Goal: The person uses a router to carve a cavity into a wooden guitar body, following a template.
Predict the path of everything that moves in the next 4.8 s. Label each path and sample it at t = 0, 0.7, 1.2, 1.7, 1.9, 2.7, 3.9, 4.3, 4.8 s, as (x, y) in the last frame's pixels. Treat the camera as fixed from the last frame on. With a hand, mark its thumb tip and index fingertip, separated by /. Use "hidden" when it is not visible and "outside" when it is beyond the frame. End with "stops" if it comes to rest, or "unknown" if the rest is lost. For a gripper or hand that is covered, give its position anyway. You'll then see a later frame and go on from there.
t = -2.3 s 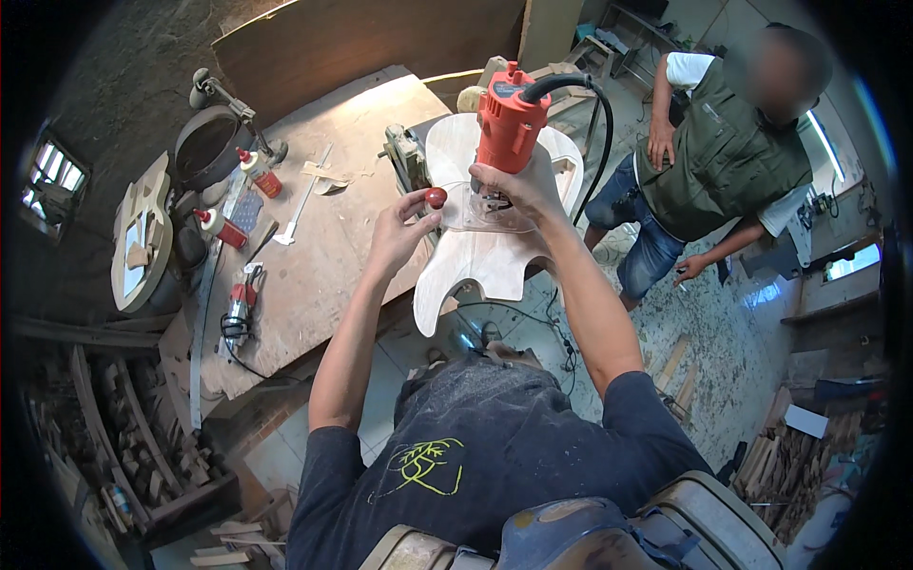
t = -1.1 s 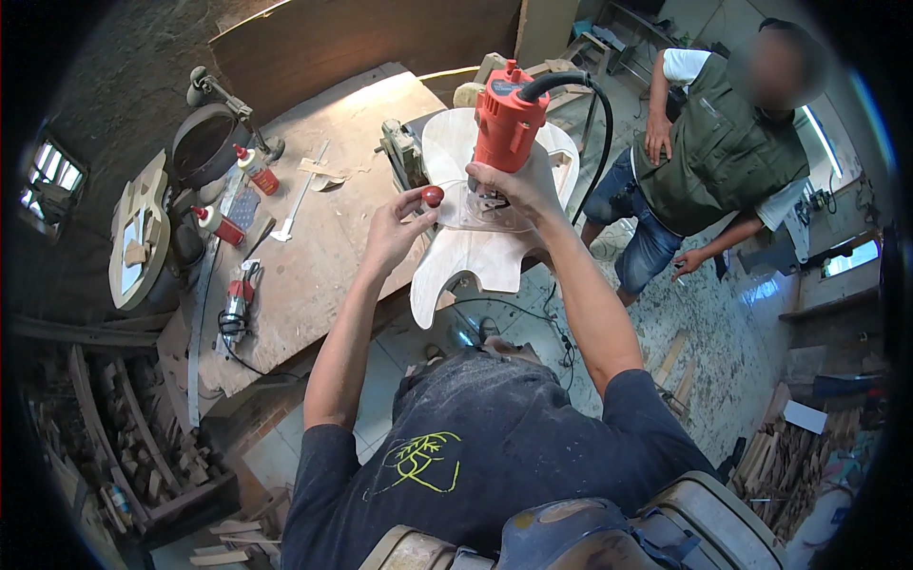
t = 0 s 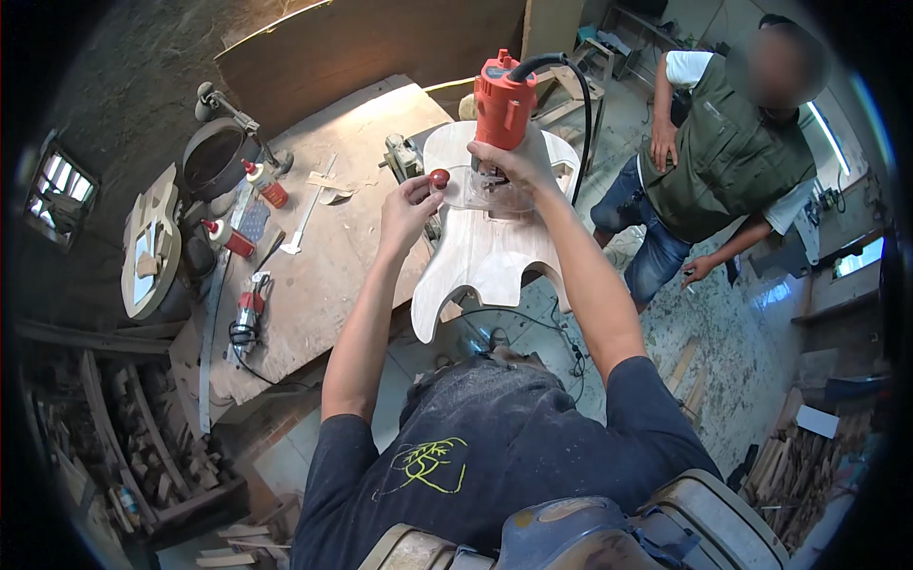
left hand: (440, 194)/(432, 179) (440, 188)/(429, 175) (440, 190)/(429, 175) (439, 193)/(430, 177) (439, 194)/(430, 178) (438, 201)/(429, 183) (435, 208)/(426, 191) (434, 210)/(426, 191) (434, 218)/(424, 197)
right hand: (472, 145)/(483, 132) (469, 140)/(481, 117) (470, 139)/(481, 122) (469, 145)/(477, 114) (469, 145)/(478, 119) (468, 153)/(480, 122) (469, 157)/(481, 140) (469, 157)/(481, 141) (468, 165)/(480, 146)

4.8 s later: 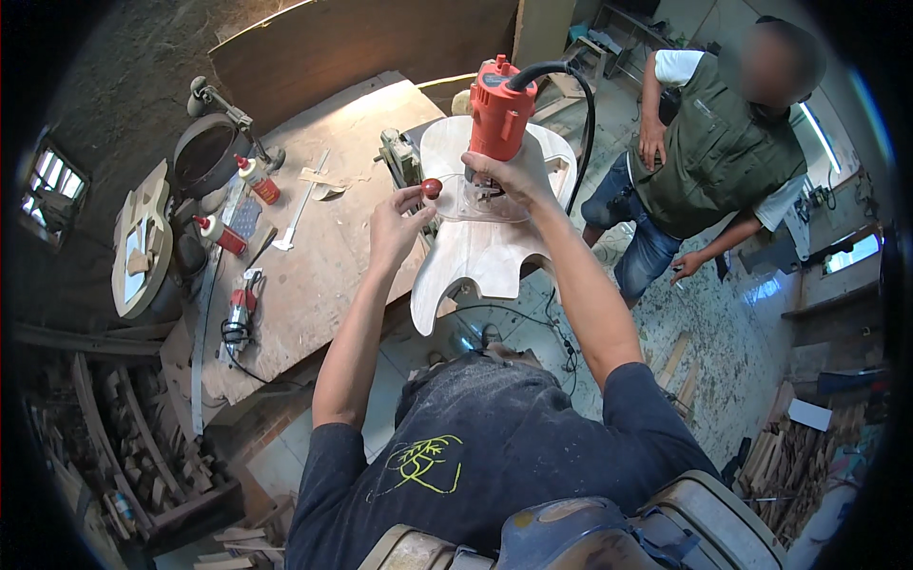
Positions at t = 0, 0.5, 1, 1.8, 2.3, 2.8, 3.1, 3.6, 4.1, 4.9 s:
orange trim router with clear base: (498, 133) (497, 137) (498, 140) (501, 141) (616, 116) (649, 126) (652, 123) (644, 109) (645, 106) (652, 116)
pale wooden guitar body with cavities: (491, 214) (491, 214) (491, 214) (491, 214) (496, 206) (479, 211) (485, 210) (490, 204) (464, 211) (468, 201)
left hand: (430, 212)/(419, 190) (429, 216)/(420, 194) (428, 223)/(419, 200) (429, 223)/(416, 204) (434, 294)/(412, 253) (372, 236)/(386, 195) (360, 191)/(377, 163) (401, 277)/(387, 284) (359, 227)/(372, 227) (416, 225)/(410, 207)
right hand: (466, 157)/(477, 139) (465, 161)/(476, 143) (465, 168)/(477, 148) (472, 167)/(483, 144) (570, 135)/(584, 109) (611, 139)/(615, 111) (618, 136)/(620, 110) (607, 122)/(615, 101) (615, 121)/(617, 94) (618, 130)/(625, 106)

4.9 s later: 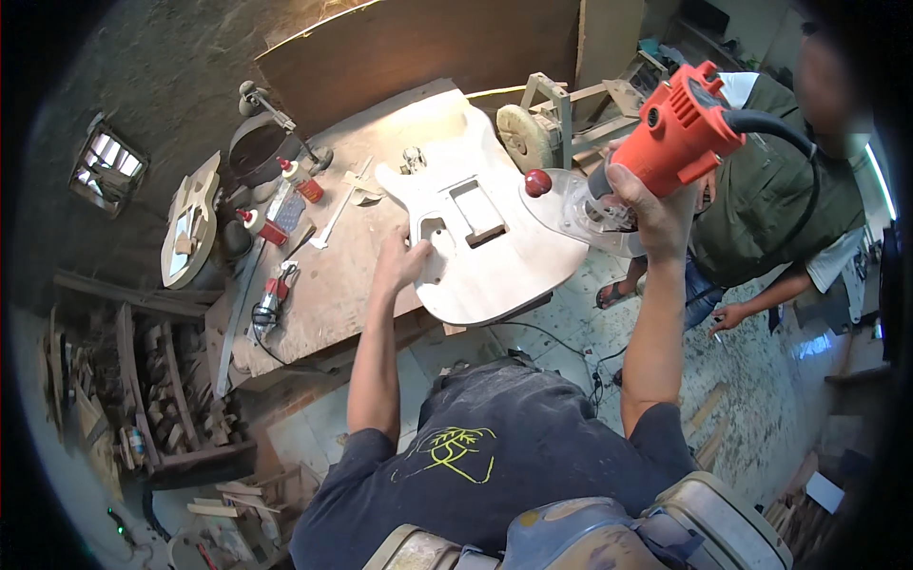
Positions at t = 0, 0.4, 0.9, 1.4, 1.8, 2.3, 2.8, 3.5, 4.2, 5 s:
orange trim router with clear base: (662, 151) (571, 130) (520, 135) (524, 135) (527, 132) (525, 130) (518, 131) (520, 130) (517, 132) (512, 132)
pale wooden guitar body with cavities: (479, 228) (498, 243) stops
left hand: (425, 246)/(426, 227) (435, 240)/(439, 217) (467, 214)/(459, 183) (475, 208)/(470, 184) (476, 205)/(471, 181) (475, 203)/(469, 180) (472, 203)/(467, 180) (473, 207)/(467, 181) (468, 206)/(465, 181) (465, 206)/(462, 183)
right hand: (612, 168)/(633, 137) (527, 160)/(540, 133) (487, 162)/(501, 133) (492, 157)/(508, 133) (493, 153)/(508, 133) (493, 153)/(507, 129) (488, 154)/(504, 129) (490, 156)/(505, 130) (488, 155)/(502, 135) (484, 160)/(497, 127)

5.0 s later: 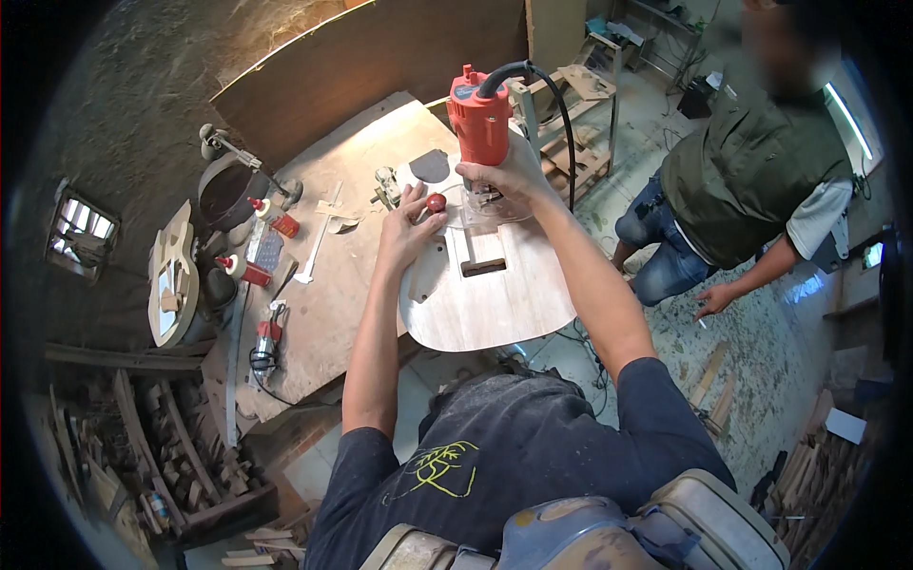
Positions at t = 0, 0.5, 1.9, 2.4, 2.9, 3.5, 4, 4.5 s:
orange trim router with clear base: (481, 138) (473, 140) (486, 136) (485, 137) (477, 138) (469, 139) (461, 142) (448, 143)
left hand: (445, 219)/(438, 196) (437, 220)/(432, 196) (447, 221)/(440, 196) (446, 221)/(438, 196) (438, 220)/(432, 197) (431, 225)/(425, 200) (424, 226)/(419, 202) (416, 228)/(411, 204)
right hand: (459, 171)/(466, 135) (453, 172)/(462, 135) (465, 170)/(469, 139) (465, 167)/(472, 144) (457, 172)/(461, 138) (448, 175)/(453, 138) (439, 178)/(445, 147) (428, 180)/(431, 146)

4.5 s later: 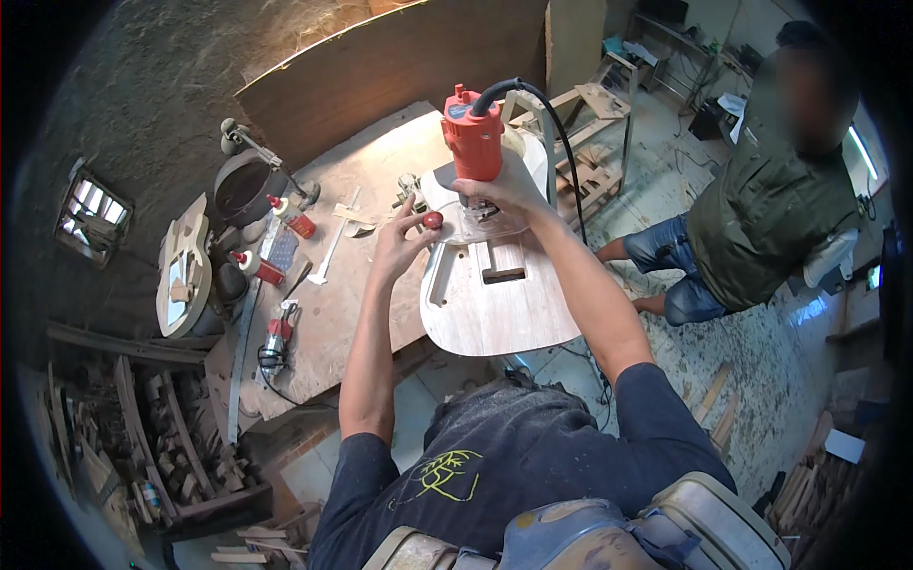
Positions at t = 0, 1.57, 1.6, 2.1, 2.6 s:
orange trim router with clear base: (475, 154) (489, 152) (489, 152) (480, 152) (500, 153)
right hand: (456, 187)/(459, 155) (472, 185)/(475, 157) (471, 184)/(475, 158) (463, 188)/(467, 163) (480, 188)/(482, 159)

